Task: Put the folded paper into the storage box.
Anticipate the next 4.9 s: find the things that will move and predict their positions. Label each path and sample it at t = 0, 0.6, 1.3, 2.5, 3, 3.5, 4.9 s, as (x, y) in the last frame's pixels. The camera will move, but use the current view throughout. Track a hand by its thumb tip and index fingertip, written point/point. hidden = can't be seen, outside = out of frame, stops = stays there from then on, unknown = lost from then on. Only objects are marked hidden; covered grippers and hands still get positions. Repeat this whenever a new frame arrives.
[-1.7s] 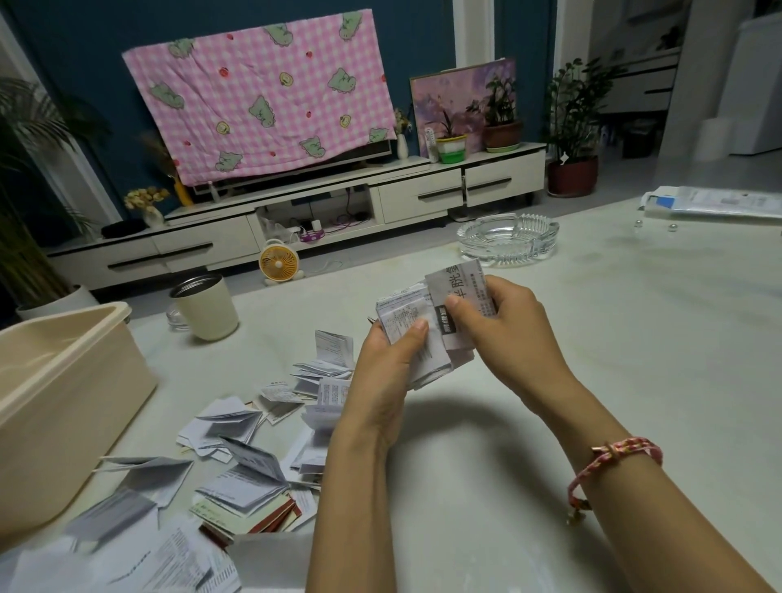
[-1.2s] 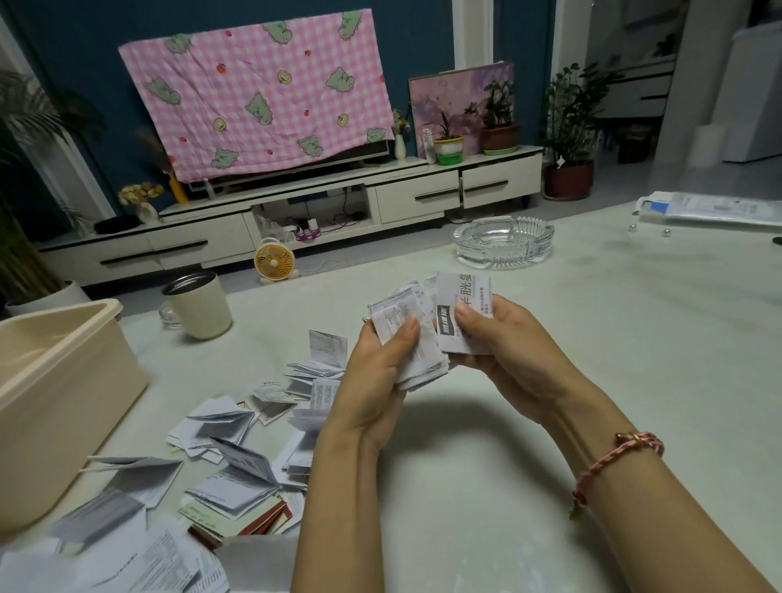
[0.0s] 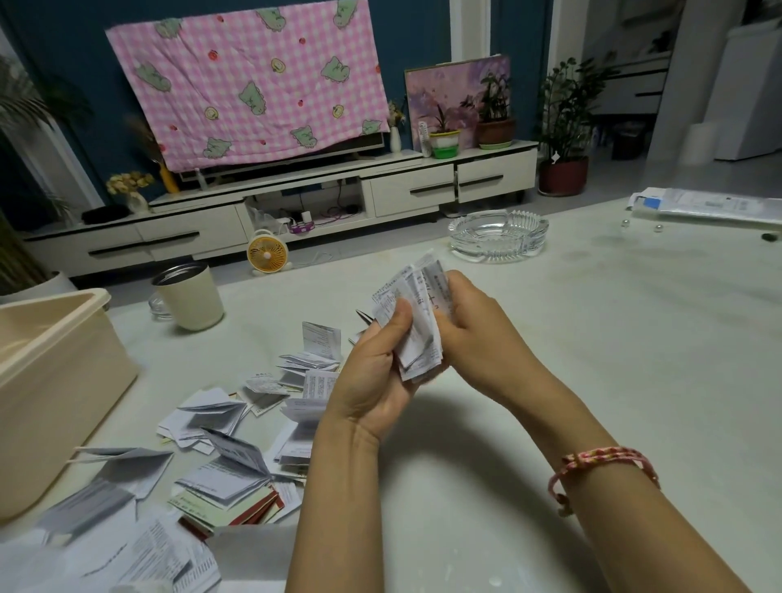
thick stack of folded leaflets: (413, 318) (423, 325) (467, 348) (323, 310) (376, 320) (389, 323) (444, 347)
small folded white leaflet: (365, 318) (365, 318) (365, 318) (390, 315) (444, 293) (468, 293) hidden
left hand: (411, 302)/(438, 291) (420, 303)/(418, 293) (479, 347)/(450, 325) (327, 296)/(324, 286) (372, 302)/(375, 284) (393, 309)/(381, 297) (448, 327)/(439, 315)
right hand: (412, 300)/(417, 298) (450, 307)/(452, 319) (457, 367)/(461, 337) (397, 328)/(399, 323) (447, 310)/(452, 307) (468, 320)/(464, 287) (461, 320)/(438, 323)

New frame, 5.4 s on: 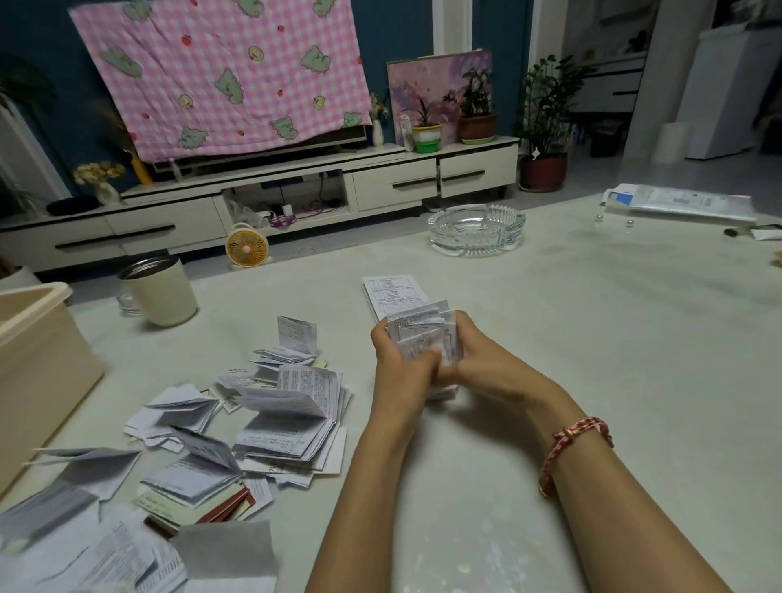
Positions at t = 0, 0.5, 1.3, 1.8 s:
thick stack of folded leaflets: (424, 342) (418, 332) (301, 330) (125, 395)
left hand: (431, 352)/(401, 310) (423, 333)/(398, 330) (74, 311)/(44, 283) outside
right hand: (429, 374)/(423, 321) (416, 352)/(435, 344) (305, 351)/(303, 319) (136, 431)/(135, 392)

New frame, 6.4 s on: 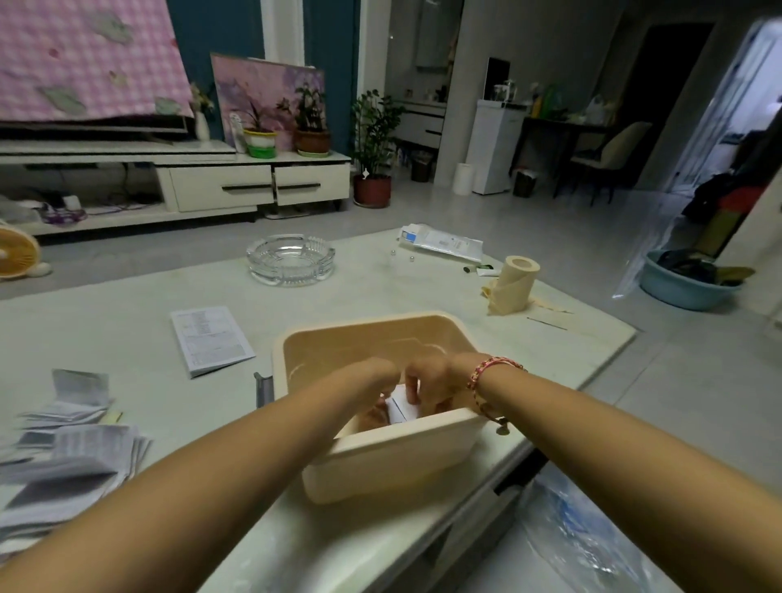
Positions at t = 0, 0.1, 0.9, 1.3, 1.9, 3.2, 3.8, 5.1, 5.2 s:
thick stack of folded leaflets: hidden (399, 404) (339, 370) stops
beige plastic storage box: (381, 410) (381, 410) (388, 387) (400, 367) (435, 335) stops
folded leaflet with dense print: (73, 465) (73, 465) (73, 465) (73, 465) (73, 465) (73, 465) (56, 488) hidden hidden

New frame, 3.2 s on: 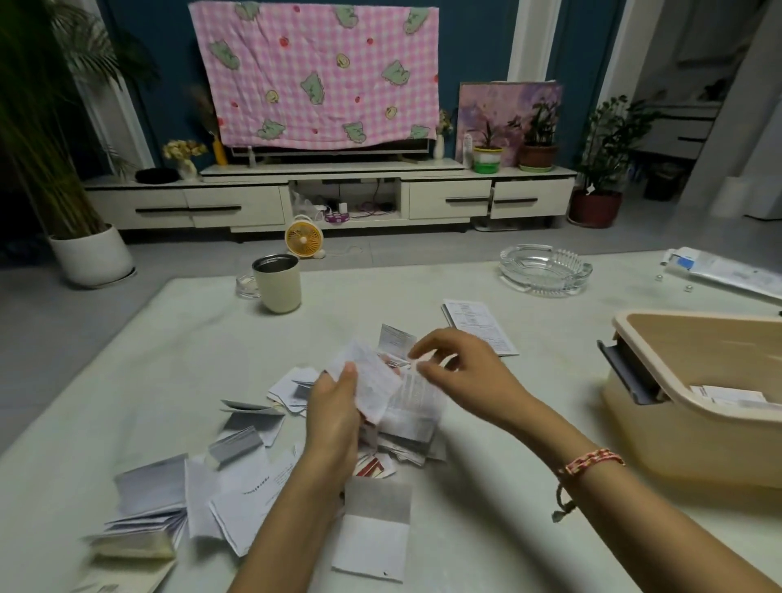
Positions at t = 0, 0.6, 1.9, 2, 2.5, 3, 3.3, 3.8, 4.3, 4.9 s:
handful of folded printed leaflets: (367, 381) (352, 393) (375, 418) (377, 417) (375, 407) (347, 392) (352, 394) (360, 399) (366, 407) (336, 391)
folded cream paper slip: hidden hidden hidden hidden hidden (401, 445) (409, 446) (412, 381) (371, 401) (338, 389)
left hand: (350, 365)/(367, 359) (341, 375)/(351, 367) (382, 371)/(402, 359) (381, 373)/(404, 362) (380, 369)/(402, 361) (339, 356)/(361, 349) (344, 360)/(368, 355) (357, 364)/(377, 362) (334, 358)/(392, 368) (335, 358)/(350, 347)
right hand: (415, 361)/(405, 355) (419, 379)/(424, 376) (383, 414)/(368, 413) (385, 412)/(377, 422) (377, 397)/(379, 424) (405, 449)/(418, 411) (408, 455)/(425, 426) (418, 355)/(418, 374) (380, 383)/(386, 402) (424, 384)/(432, 370)

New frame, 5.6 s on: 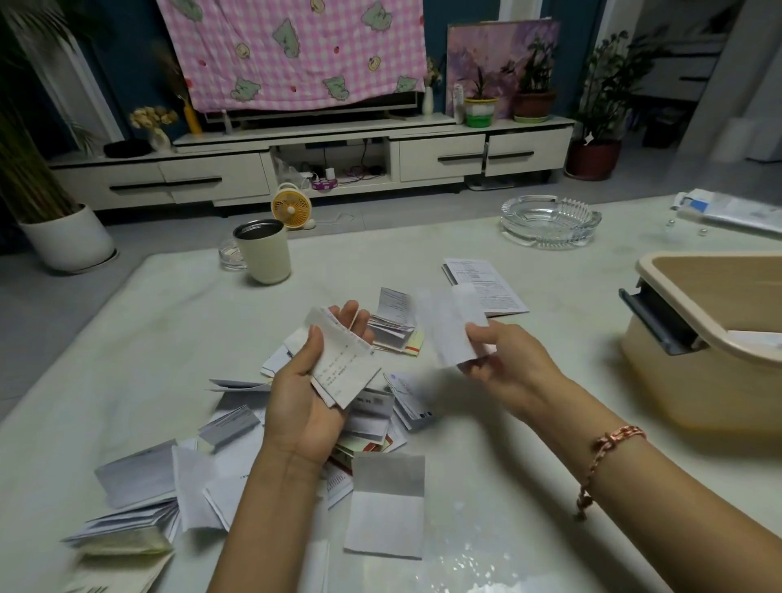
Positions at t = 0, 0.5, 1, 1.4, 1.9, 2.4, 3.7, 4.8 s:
handful of folded printed leaflets: (340, 358) (364, 370) (387, 376) (386, 376) (384, 380) (379, 372) (355, 367) (341, 363)
folded cream paper slip: (342, 356) (366, 365) (390, 373) (389, 374) hidden hidden hidden hidden
plain white folded paper: (452, 324) (383, 379) (427, 332) (446, 334) (395, 373) (392, 371) (358, 366) hidden
folded leaflet with blue logo: (411, 401) hidden hidden hidden hidden hidden (444, 328) (339, 360)
left hand: (331, 325)/(350, 304) (376, 352)/(391, 347) (390, 340)/(408, 326) (388, 339)/(410, 329) (373, 336)/(418, 339) (382, 336)/(410, 326) (352, 329)/(371, 321) (335, 323)/(359, 317)
right hand: (466, 332)/(456, 320) (422, 343)/(411, 335) (439, 333)/(432, 323) (448, 321)/(453, 346) (395, 354)/(396, 361) (378, 366)/(394, 381) (452, 315)/(453, 346) (373, 444)/(400, 421)

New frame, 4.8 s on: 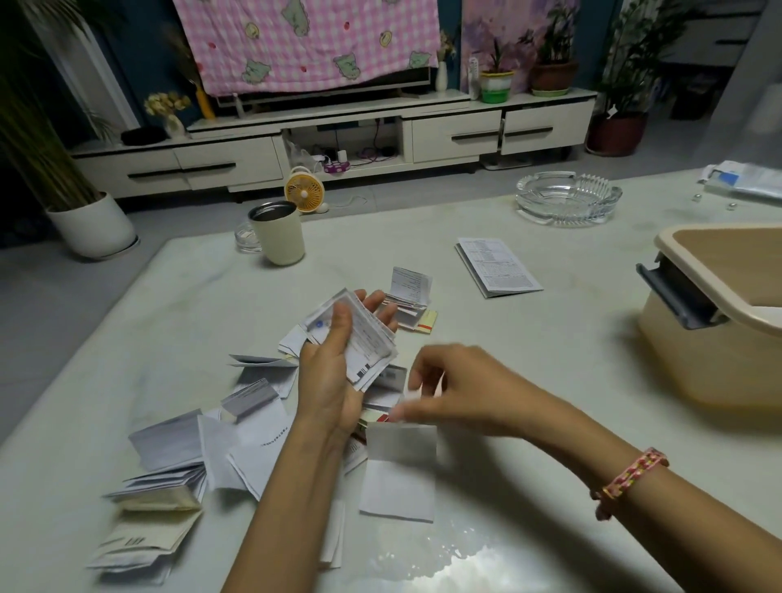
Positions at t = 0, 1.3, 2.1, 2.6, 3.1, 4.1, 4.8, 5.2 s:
handful of folded printed leaflets: (354, 339) (406, 359) (323, 334) (365, 348) (383, 355) (365, 347) (320, 339) (353, 343)
folded leaflet with blue logo: (352, 335) (385, 337) (287, 325) (340, 325) (356, 333) hidden hidden hidden
blank white paper folded in half: (400, 471) (429, 345) (322, 324) (374, 346) (385, 353) hidden hidden hidden
folded leaflet with bold heading: (386, 388) hidden (378, 386) (407, 309) (424, 326) (369, 339) (323, 334) (354, 336)
green and red folded leaflet: (373, 417) (373, 417) (373, 417) (373, 417) hidden hidden (359, 408) (405, 311)
left hand: (347, 300)/(370, 294) (416, 323)/(425, 309) (310, 295)/(328, 277) (368, 309)/(386, 302) (389, 316)/(411, 313) (364, 309)/(386, 301) (309, 301)/(331, 290) (344, 302)/(370, 298)
right hand: (385, 415)/(411, 394) (434, 323)/(438, 335) (388, 378)/(384, 355) (427, 337)/(414, 319) (420, 321)/(433, 308) (393, 335)/(393, 322) (354, 416)/(371, 382) (428, 301)/(413, 301)

